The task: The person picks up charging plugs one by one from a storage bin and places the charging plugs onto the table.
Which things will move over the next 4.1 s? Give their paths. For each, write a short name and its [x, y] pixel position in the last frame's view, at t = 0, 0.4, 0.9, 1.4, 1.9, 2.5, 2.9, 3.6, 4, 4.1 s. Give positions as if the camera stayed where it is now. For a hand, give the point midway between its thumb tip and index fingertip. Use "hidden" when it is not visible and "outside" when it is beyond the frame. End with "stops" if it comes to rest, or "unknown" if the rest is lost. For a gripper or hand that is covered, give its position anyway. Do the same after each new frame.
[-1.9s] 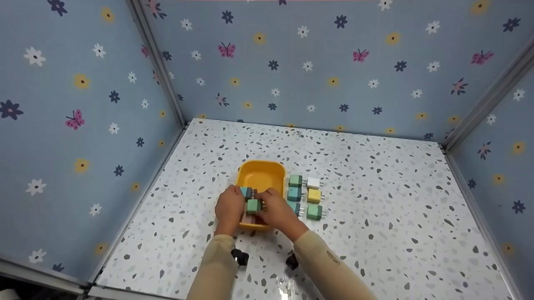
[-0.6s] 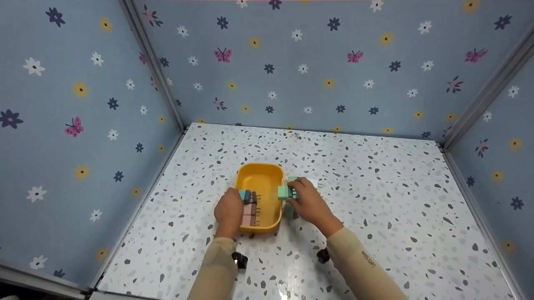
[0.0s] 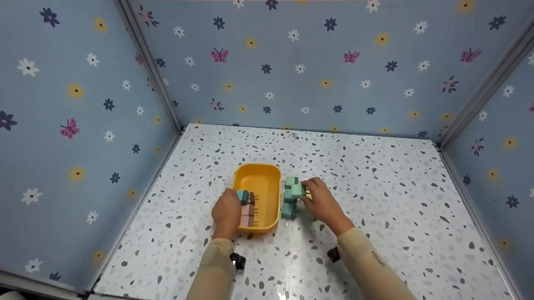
green charging plug: [298, 190] [307, 189] [315, 190] [323, 188] [327, 188] stops
right hand: [294, 186] [305, 185] [312, 184] [321, 181] [325, 182] [325, 181] [325, 180] [303, 180] [282, 183] [274, 188]

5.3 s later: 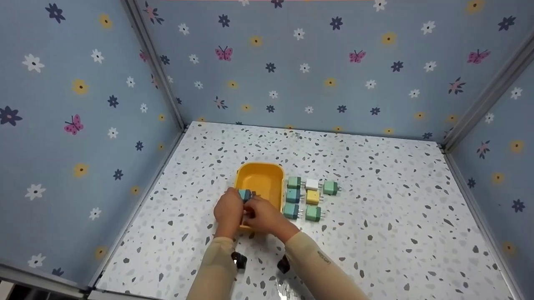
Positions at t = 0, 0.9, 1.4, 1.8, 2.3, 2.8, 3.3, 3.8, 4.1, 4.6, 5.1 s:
pink charging plug: [245, 218] [245, 219] [246, 219] [245, 219] [246, 219] [247, 217] [249, 216] [256, 211] [262, 208] [272, 203] [285, 201]
right hand: [239, 211] [239, 213] [240, 214] [239, 214] [239, 213] [240, 214] [243, 214] [249, 209] [252, 207] [262, 201] [274, 199]

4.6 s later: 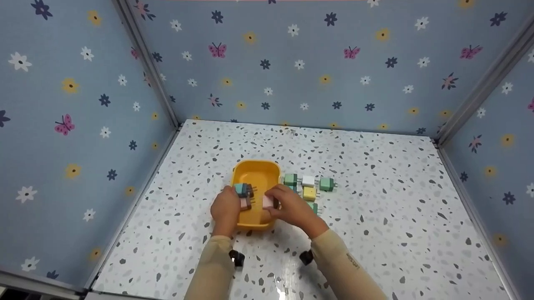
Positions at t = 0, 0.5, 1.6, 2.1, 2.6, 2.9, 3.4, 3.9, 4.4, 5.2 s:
pink charging plug: [269, 201] [281, 198] [310, 194] [321, 194] [327, 194] stops
right hand: [259, 199] [271, 196] [300, 191] [311, 191] [316, 192] [318, 192] [318, 194] [316, 191] [318, 187] [294, 182]

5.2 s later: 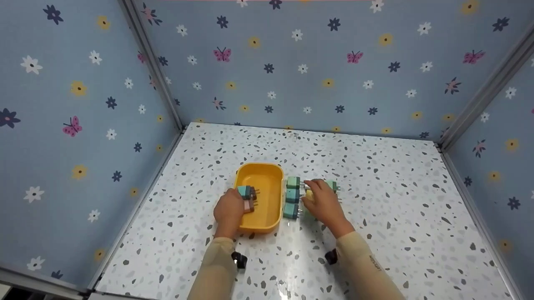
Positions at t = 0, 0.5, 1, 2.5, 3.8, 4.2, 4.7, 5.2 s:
teal charging plug: [244, 192] [244, 192] [244, 192] [267, 196] [331, 217] stops
right hand: [297, 185] [277, 187] [253, 186] [262, 192] [327, 211] [319, 208] [297, 204] [272, 200]

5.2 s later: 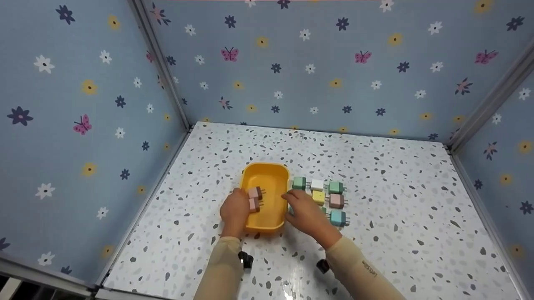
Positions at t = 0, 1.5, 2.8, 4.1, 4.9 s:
pink charging plug: [254, 205] [252, 205] hidden [256, 199] [267, 200]
right hand: [277, 200] [246, 200] [244, 196] [251, 193] [258, 197]

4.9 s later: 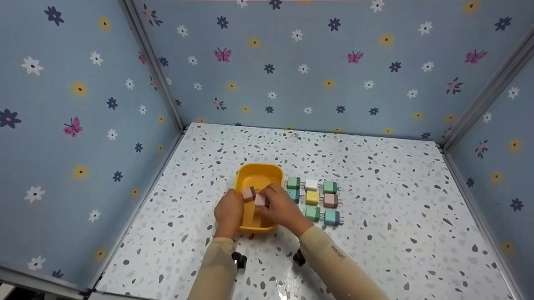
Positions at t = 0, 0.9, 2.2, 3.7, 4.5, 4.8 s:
pink charging plug: [261, 200] [284, 195] [314, 193] [347, 197] [348, 201] [349, 201]
right hand: [252, 197] [278, 192] [309, 190] [342, 192] stops

